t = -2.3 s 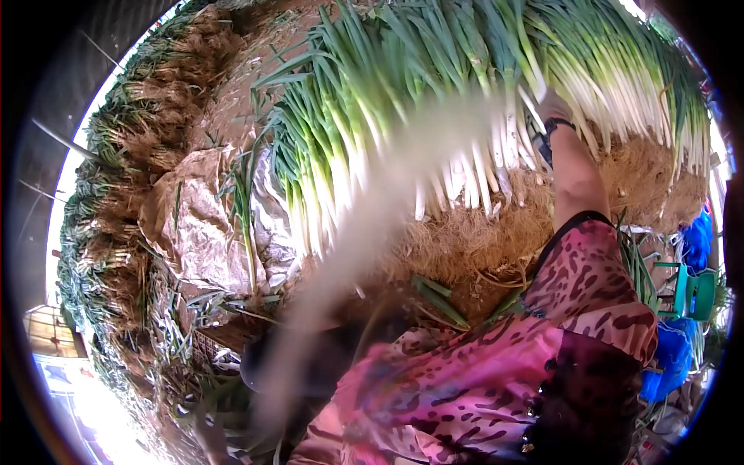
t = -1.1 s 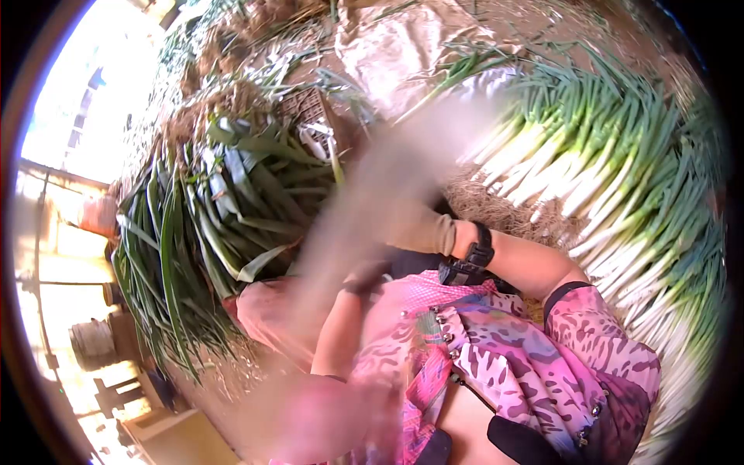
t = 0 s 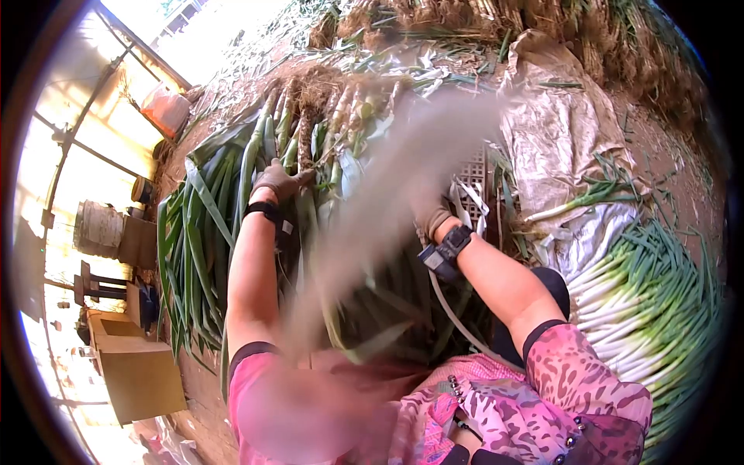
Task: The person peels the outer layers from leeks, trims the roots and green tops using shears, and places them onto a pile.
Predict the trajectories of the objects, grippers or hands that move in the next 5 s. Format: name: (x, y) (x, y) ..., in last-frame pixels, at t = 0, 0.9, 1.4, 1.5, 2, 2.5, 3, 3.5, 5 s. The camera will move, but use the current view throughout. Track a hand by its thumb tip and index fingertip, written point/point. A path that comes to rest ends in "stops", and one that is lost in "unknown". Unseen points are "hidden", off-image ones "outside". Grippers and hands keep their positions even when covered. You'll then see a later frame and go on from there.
metal air gun with hose: (421, 230) (422, 219) (448, 256) (448, 260) (493, 275) (491, 306) (496, 314) (505, 335) (505, 348)
bundle of unpeeled leeks: (331, 192) (349, 169) (392, 201) (393, 206) (431, 311) stops
leek: hidden hidden hidden hidden (346, 211) (255, 373) (439, 316) (443, 313) (450, 309)
left hand: (313, 175)/(275, 164) (331, 160)/(329, 161) (384, 206)/(370, 190) (378, 213)/(363, 197) (371, 206)/(348, 195) (259, 50)/(278, 55) (486, 315)/(475, 318) (456, 316)/(462, 305) (465, 298)/(463, 305)
right hand: (399, 187)/(407, 175) (401, 197)/(397, 187) (440, 243)/(435, 234) (438, 251)/(434, 245) (489, 302)/(499, 292) (491, 333)/(499, 323) (492, 316)/(494, 321) (501, 347)/(507, 332) (506, 370)/(514, 358)

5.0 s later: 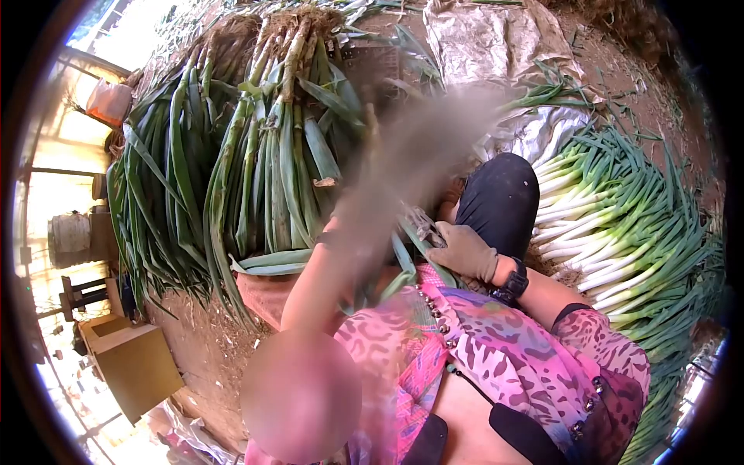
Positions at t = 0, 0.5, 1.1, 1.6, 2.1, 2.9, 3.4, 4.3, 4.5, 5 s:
metal air gun with hose: (423, 226) (420, 181) (424, 192) (404, 190) (412, 188) (404, 184) (418, 198) (422, 210) (424, 214) (415, 178)
leek: (374, 203) (375, 195) (378, 195) (375, 196) (390, 224) hidden hidden hidden hidden hidden
leek: hidden hidden hidden (288, 128) (296, 122) (348, 195) (364, 187) (367, 182) (364, 182) (381, 186)
left hand: (374, 181)/(378, 191) (368, 180)/(381, 189) (368, 179)/(378, 187) (375, 149)/(366, 138) (308, 115)/(299, 116) (356, 215)/(352, 212) (387, 193)/(378, 174) (403, 190)/(381, 160) (407, 187)/(384, 160) (407, 206)/(380, 179)
right hand: (428, 250)/(438, 238) (397, 163)/(402, 167) (404, 175)/(405, 178) (389, 176)/(395, 184) (403, 190)/(408, 195) (397, 192)/(403, 197) (422, 228)/(425, 228) (429, 242)/(435, 241) (434, 248)/(438, 245) (389, 151)/(395, 153)

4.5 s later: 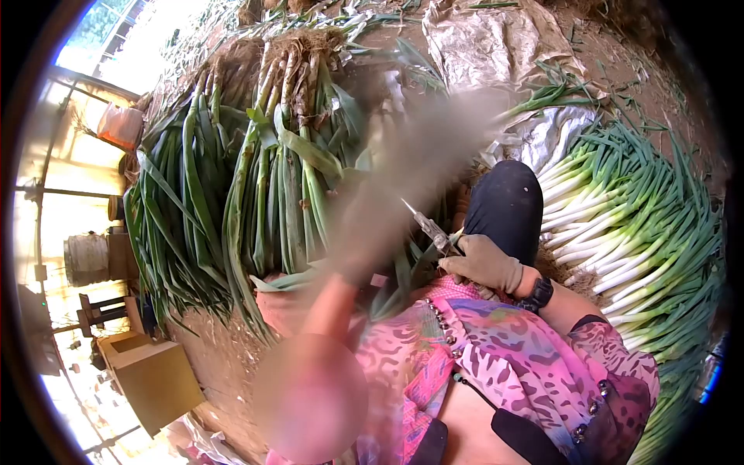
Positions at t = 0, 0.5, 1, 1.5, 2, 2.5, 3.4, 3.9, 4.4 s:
metal air gun with hose: (432, 230) (424, 193) (424, 212) (437, 199) (407, 185) (409, 202) (424, 207) (421, 217) (420, 184)
leek: (372, 203) (390, 205) (388, 215) (409, 221) (402, 210) hidden hidden hidden hidden
leek: hidden hidden hidden hidden (243, 175) (241, 167) (370, 187) (376, 191) (381, 184)
left hand: (414, 206)/(390, 180) (416, 222)/(389, 198) (384, 210)/(390, 197) (416, 231)/(413, 223) (379, 206)/(373, 195) (261, 166)/(228, 164) (397, 195)/(377, 179) (375, 177)/(379, 182) (380, 176)/(382, 185)
right hand: (443, 263)/(448, 259) (398, 169)/(404, 170) (422, 227)/(426, 232) (432, 206)/(433, 210) (400, 192)/(405, 192) (412, 224)/(420, 224) (426, 235)/(429, 233) (426, 242)/(430, 237) (400, 164)/(404, 175)

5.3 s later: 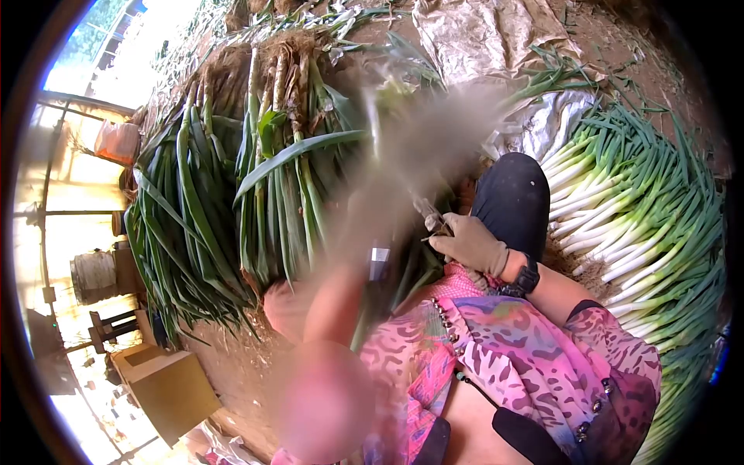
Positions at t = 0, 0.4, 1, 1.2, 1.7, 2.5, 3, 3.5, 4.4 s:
metal air gun with hose: (429, 215) (431, 201) (418, 189) (399, 200) (414, 197) (406, 234) (408, 191) (412, 171) (416, 180)
leek: hidden hidden (304, 165) (301, 153) (306, 156) (338, 196) (352, 190) (370, 191) (383, 201)
left hand: (395, 183)/(396, 187) (391, 186)/(395, 191) (378, 185)/(375, 180) (296, 134)/(298, 127) (311, 158)/(297, 161) (376, 225)/(363, 207) (388, 207)/(364, 195) (391, 195)/(371, 197) (409, 207)/(394, 214)
right hand: (433, 240)/(440, 237) (428, 218)/(434, 218) (388, 170)/(389, 176) (394, 214)/(392, 207) (409, 210)/(411, 211) (417, 259)/(416, 252) (373, 166)/(381, 169) (376, 142)/(386, 146) (388, 160)/(396, 170)

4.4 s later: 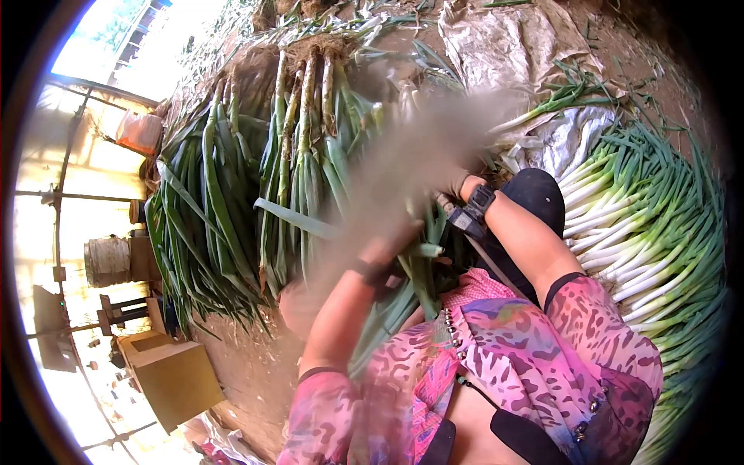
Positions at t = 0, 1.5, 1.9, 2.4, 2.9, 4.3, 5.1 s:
metal air gun with hose: (437, 191) (419, 218) (419, 204) (439, 198) (432, 197) (447, 182) (444, 204)
leek: (335, 163) (352, 176) (364, 174) (382, 182) (388, 183) (412, 197) (405, 193)
left hand: (430, 217)/(415, 223) (395, 216)/(364, 183) (390, 199)/(364, 182) (404, 207)/(400, 196) (414, 208)/(403, 168) (428, 237)/(425, 213) (416, 196)/(413, 187)
right hand: (411, 169)/(418, 179) (414, 237)/(413, 228) (397, 198)/(400, 193) (432, 218)/(434, 217) (427, 211)/(430, 211) (414, 157)/(427, 157) (448, 224)/(457, 218)

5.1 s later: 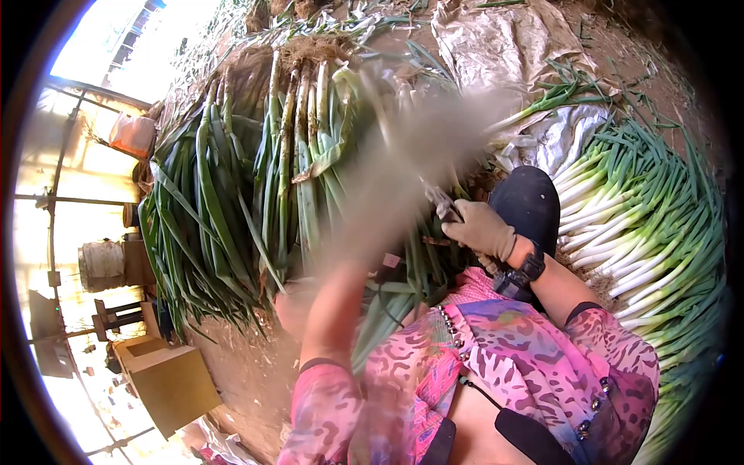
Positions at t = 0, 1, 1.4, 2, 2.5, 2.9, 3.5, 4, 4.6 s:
metal air gun with hose: (441, 202) (430, 201) (410, 223) (406, 217) (400, 225) hidden hidden hidden hidden
leek: (401, 192) (410, 232) hidden hidden hidden hidden hidden hidden hidden
small bunch of leeks: (279, 180) (266, 177) (318, 178) (316, 179) (322, 178) (325, 175) (328, 171) (329, 172) (315, 163)
left hand: (413, 195)/(409, 186) (276, 187)/(264, 182) (334, 190)/(316, 187) (323, 172)/(315, 187) (313, 168)/(308, 188) (313, 171)/(312, 190) (329, 171)/(318, 193) (333, 174)/(319, 194) (302, 173)/(277, 164)
right hand: (445, 222)/(454, 216) (429, 213)/(437, 214) (406, 237)/(409, 237) (370, 198)/(378, 195) (369, 209)/(379, 199) (348, 139)/(362, 150) (355, 135)/(368, 148) (359, 123)/(370, 139) (451, 135)/(463, 129)

